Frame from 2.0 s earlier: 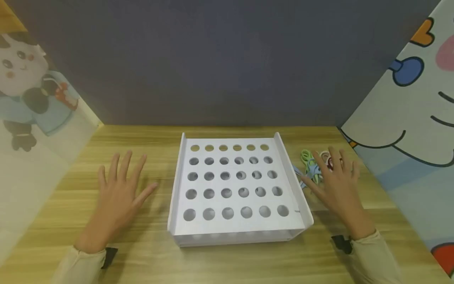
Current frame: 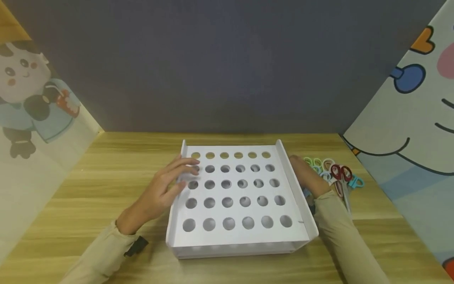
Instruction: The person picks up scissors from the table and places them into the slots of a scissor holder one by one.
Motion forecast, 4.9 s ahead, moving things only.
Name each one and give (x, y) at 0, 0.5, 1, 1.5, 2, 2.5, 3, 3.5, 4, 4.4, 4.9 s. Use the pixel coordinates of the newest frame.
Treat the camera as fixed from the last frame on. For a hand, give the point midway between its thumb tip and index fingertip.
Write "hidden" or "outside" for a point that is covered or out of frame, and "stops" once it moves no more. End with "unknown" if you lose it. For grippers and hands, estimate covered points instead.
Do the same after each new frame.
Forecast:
light blue scissors: hidden hidden (291, 155) (294, 152) (299, 132) (297, 127) (273, 141) (268, 150) stops

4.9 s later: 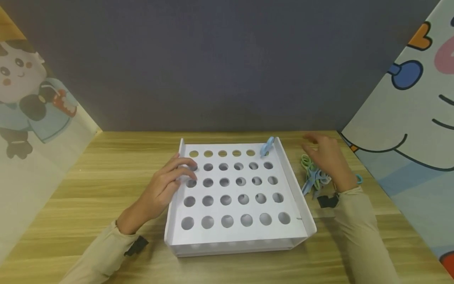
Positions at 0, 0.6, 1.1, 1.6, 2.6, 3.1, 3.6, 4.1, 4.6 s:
light blue scissors: (311, 180) (311, 180) (311, 181) (308, 178) (298, 155) (295, 145) (292, 139) (297, 134) (287, 117)
right hand: (307, 141) (319, 163) (314, 169) (315, 165) (303, 143) (302, 137) (300, 132) (305, 126) (296, 114)

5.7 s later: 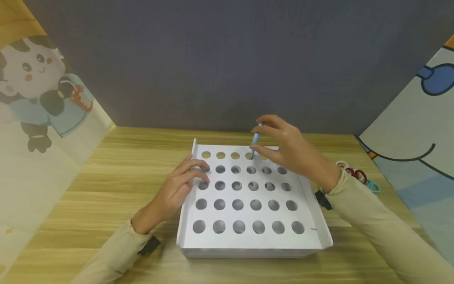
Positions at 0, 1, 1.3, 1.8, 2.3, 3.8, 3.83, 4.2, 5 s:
light blue scissors: (255, 140) (250, 153) stops
light green scissors: (325, 181) (325, 181) (325, 181) (325, 181) (325, 181) (324, 175) (325, 175) (325, 172) (327, 167)
right hand: (255, 142) (257, 152) (265, 150) (294, 148) (315, 145) (320, 165) (320, 165) (324, 161) (328, 155)

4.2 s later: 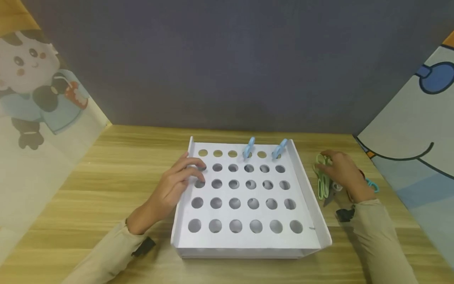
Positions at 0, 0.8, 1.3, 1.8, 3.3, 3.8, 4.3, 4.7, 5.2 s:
light green scissors: (323, 170) (326, 166) (326, 155) (319, 152) (297, 135) (266, 132) (240, 130) (222, 132) (217, 141)
right hand: (322, 159) (327, 154) (329, 150) (324, 146) (299, 132) (267, 131) (240, 131) (221, 132) (215, 141)

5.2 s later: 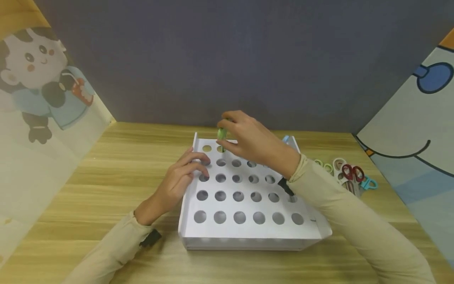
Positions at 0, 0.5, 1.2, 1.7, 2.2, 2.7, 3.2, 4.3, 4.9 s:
light green scissors: (323, 167) (323, 167) (323, 167) (323, 167) (323, 167) (323, 167) (323, 167) (328, 175) (328, 175)
right hand: (219, 137) (220, 146) (236, 137) (263, 136) (291, 137) (312, 142) (314, 152) (319, 164) (318, 166)

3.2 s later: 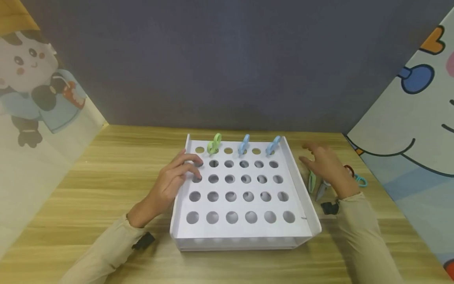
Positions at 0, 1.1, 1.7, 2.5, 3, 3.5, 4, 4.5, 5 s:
light green scissors: (311, 180) (312, 176) (311, 176) (312, 171) (310, 161) (311, 156) (310, 150) (308, 145) hidden
right hand: (304, 152) (309, 163) (308, 166) (312, 157) (313, 150) (314, 148) (315, 145) (314, 142) (318, 137)

